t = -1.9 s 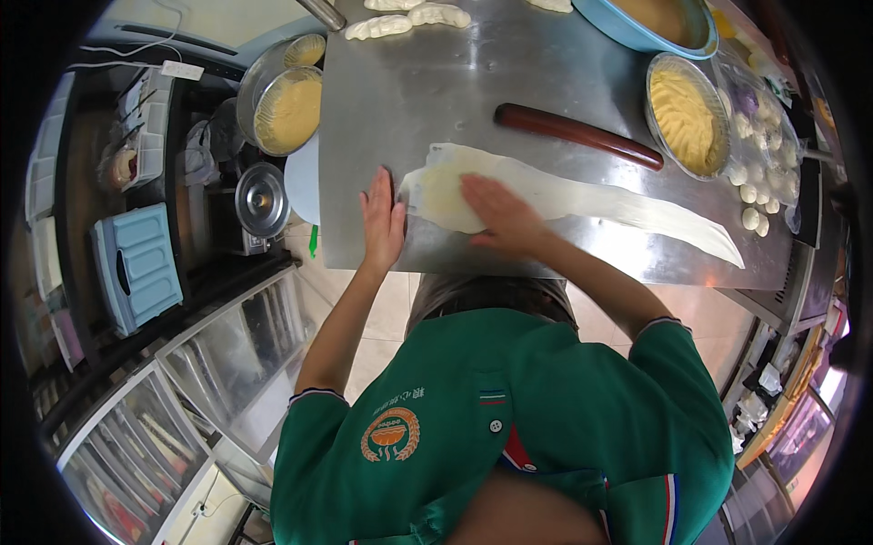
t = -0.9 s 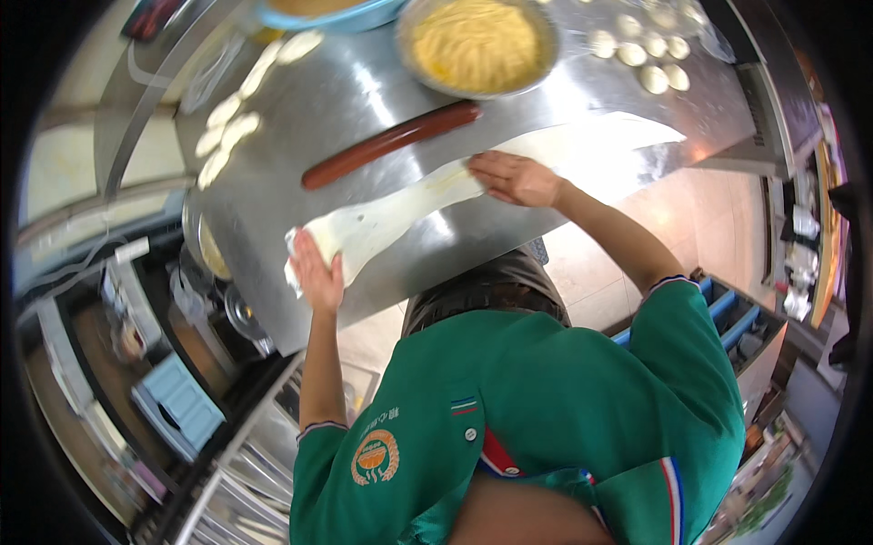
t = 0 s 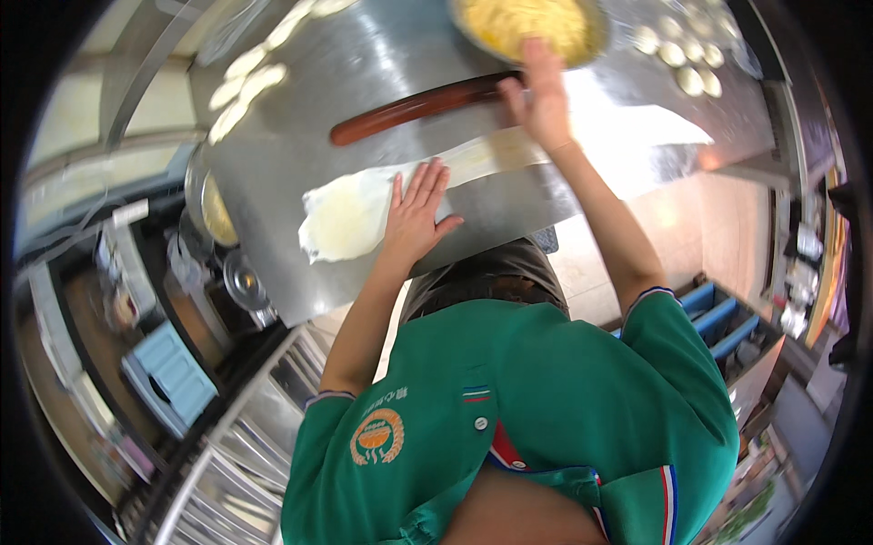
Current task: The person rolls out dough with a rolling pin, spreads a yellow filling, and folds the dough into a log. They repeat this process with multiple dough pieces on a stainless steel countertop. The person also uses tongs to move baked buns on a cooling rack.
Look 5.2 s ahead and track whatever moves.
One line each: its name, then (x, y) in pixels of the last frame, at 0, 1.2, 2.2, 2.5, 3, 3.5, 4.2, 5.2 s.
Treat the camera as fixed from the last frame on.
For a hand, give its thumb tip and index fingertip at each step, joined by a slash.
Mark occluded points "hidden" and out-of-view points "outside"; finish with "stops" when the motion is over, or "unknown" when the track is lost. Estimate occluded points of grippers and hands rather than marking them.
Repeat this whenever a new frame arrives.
piece of white dough: (477, 158) (498, 155) (500, 154) (497, 154) (491, 152) (486, 152) (484, 156) (454, 167)
left hand: (455, 213)/(437, 164) (349, 217)/(308, 204) (321, 239)/(281, 243) stops
right hand: (503, 81)/(522, 45) (621, 141)/(648, 118) (686, 139)/(693, 129) (685, 137)/(689, 126) (686, 137)/(683, 126) (676, 139)/(682, 121) (660, 136)/(656, 117) (603, 141)/(616, 107)

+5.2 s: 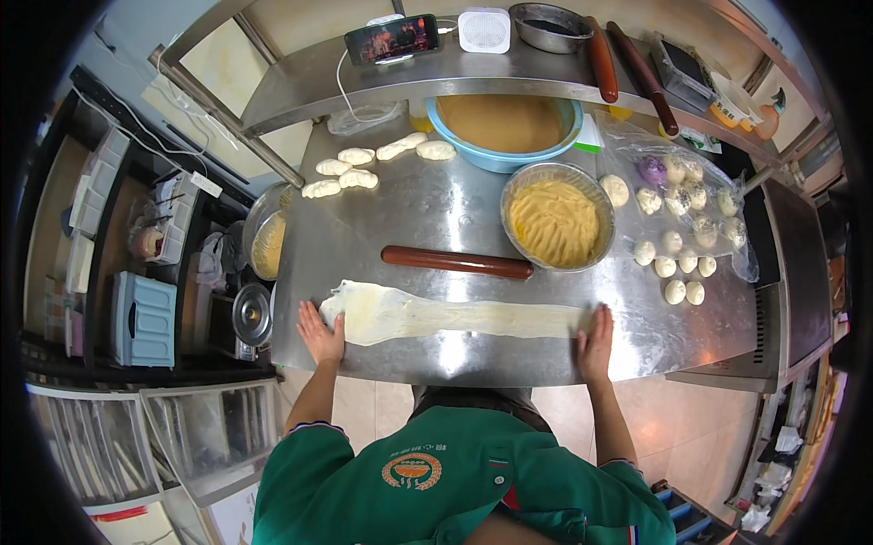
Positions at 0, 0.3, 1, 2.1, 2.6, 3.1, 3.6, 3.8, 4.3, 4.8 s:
piece of white dough: (457, 317) (447, 317) (433, 318) (377, 315) (363, 311) (357, 305) (353, 309) (359, 308) (360, 305) (345, 311)
right hand: (580, 334)/(599, 307) (549, 344)/(554, 317) (520, 334)/(532, 308) (406, 339)/(415, 304) (377, 325)/(380, 317) (360, 329)/(357, 317) (366, 326)/(364, 305) (373, 304)/(371, 290) (364, 309)/(362, 291) (357, 312)/(351, 290)

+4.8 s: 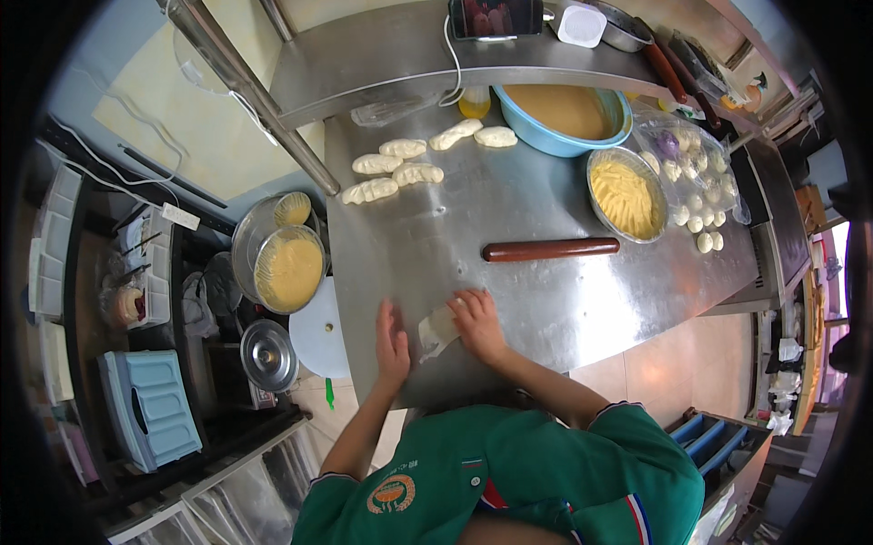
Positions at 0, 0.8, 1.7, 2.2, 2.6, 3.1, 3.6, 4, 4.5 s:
piece of white dough: (439, 328) (447, 343) (463, 314) (480, 322) (474, 308) (477, 311) (473, 300) (478, 307) (501, 324)
left hand: (404, 331)/(390, 304) (445, 361)/(447, 333) (442, 316)/(443, 315) (461, 324)/(459, 318) (474, 316)/(463, 315) (475, 310)/(474, 295) (473, 306)/(472, 287) (472, 298)/(477, 292) (507, 309)/(516, 280)
right hand: (451, 325)/(443, 302) (488, 320)/(484, 309) (484, 310)/(480, 308) (495, 321)/(490, 315) (477, 330)/(476, 324) (482, 313)/(483, 310) (476, 309)/(473, 303) (507, 305)/(506, 296) (514, 291)/(488, 299)

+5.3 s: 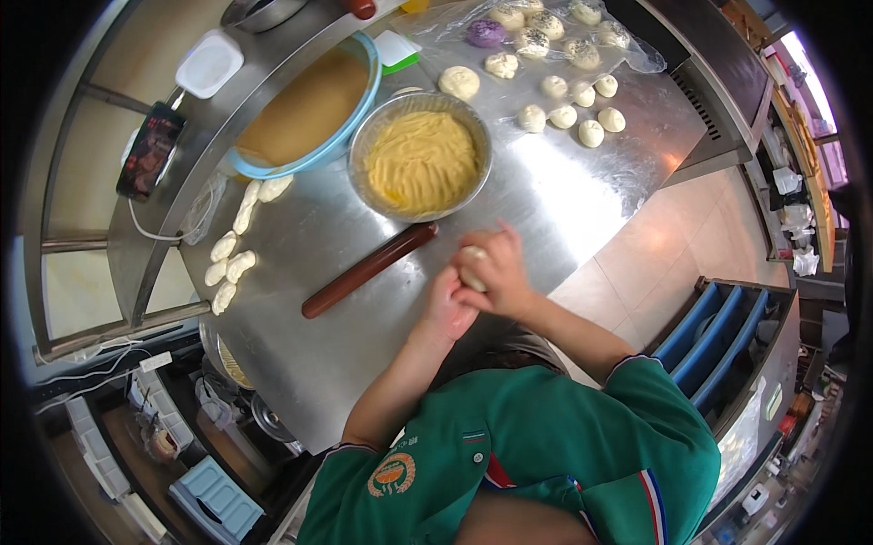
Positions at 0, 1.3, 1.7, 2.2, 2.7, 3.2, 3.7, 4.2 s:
piece of white dough: (472, 267) (562, 148) stops
piece of white dough: (240, 264) (233, 271) (360, 349) (357, 328) (377, 367) (364, 344) (358, 355) (369, 349)
left hand: (451, 252)/(475, 242) (237, 271)/(240, 271) (368, 354)/(350, 335) (372, 336)/(340, 315) (399, 387)/(376, 360) (351, 360)/(339, 347) (352, 389)/(321, 369) (398, 375)/(362, 343)
right hand: (452, 280)/(461, 252) (436, 284)/(426, 250) (382, 347)/(363, 329) (373, 334)/(350, 309) (413, 372)/(388, 345) (403, 323)/(397, 302) (415, 322)/(412, 314) (444, 300)/(442, 296)

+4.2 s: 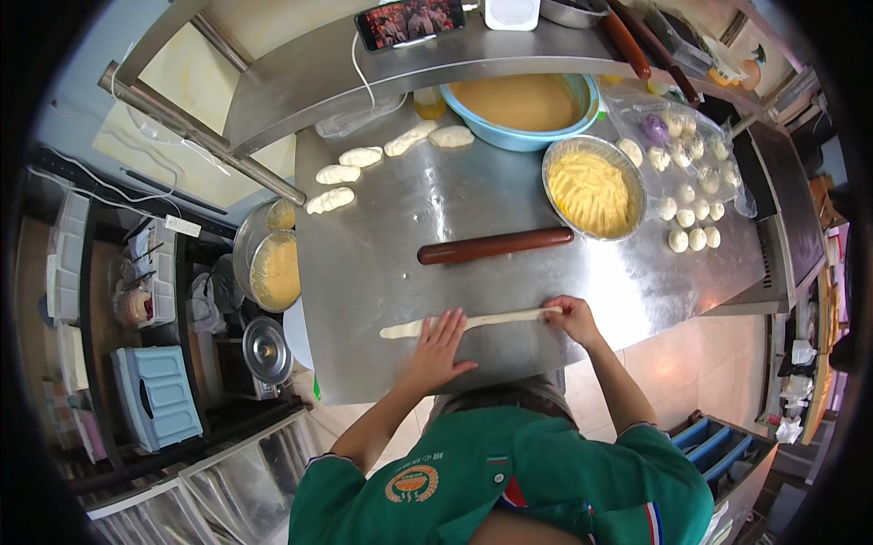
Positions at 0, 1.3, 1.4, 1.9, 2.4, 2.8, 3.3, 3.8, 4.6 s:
dark red wooden rolling pin: (496, 244) (496, 244) (496, 244) (492, 292) (456, 346) (441, 317) (440, 291) (444, 337) (514, 296)
left hand: (472, 363)/(457, 315) (503, 337)/(485, 294) (455, 350)/(432, 310) (411, 363)/(398, 328) (417, 363)/(416, 333) (405, 317)/(391, 291) (402, 299)/(398, 270) (412, 343)/(394, 310) (482, 268)/(468, 242)
right hand: (545, 313)/(544, 310) (563, 295)/(552, 299) (548, 298)/(536, 296) (525, 302)/(517, 284) (506, 349)/(502, 322) (455, 320)/(470, 285) (456, 296)/(455, 268) (451, 337)/(467, 287) (543, 281)/(549, 243)

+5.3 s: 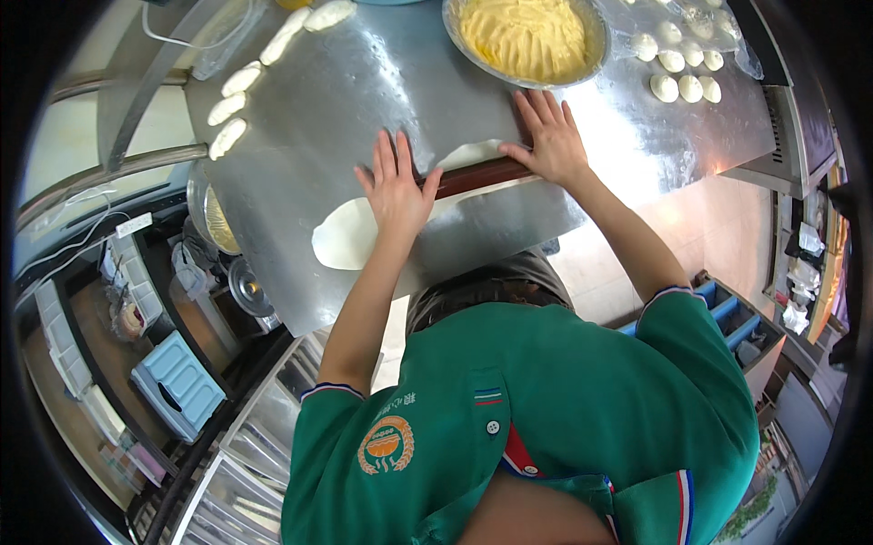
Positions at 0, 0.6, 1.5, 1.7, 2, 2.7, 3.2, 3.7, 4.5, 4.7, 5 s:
dark red wooden rolling pin: (477, 174) (475, 162) (379, 188) (380, 220) (373, 206) (444, 213) (393, 132) stops
piece of white dough: (464, 192) (464, 192) (464, 192) (464, 192) (464, 192) (464, 192) (457, 190) (485, 161) stops
left hand: (439, 174)/(402, 138) (440, 150)/(416, 111) (313, 177)/(282, 154) (323, 205)/(292, 178) (311, 187)/(275, 167) (424, 234)/(417, 202) (384, 174)/(365, 140) (455, 201)/(426, 162) (384, 219)/(347, 198) (412, 222)/(376, 193) (442, 222)/(410, 190)
right hand: (501, 146)/(521, 95) (528, 173)/(513, 134) (383, 206)/(368, 177) (384, 229)/(367, 201) (378, 227)/(365, 202) (463, 214)/(473, 157) (553, 163)/(563, 165) (708, 116)/(700, 93) (648, 130)/(646, 119) (477, 198)/(485, 189) (441, 200)/(446, 202)

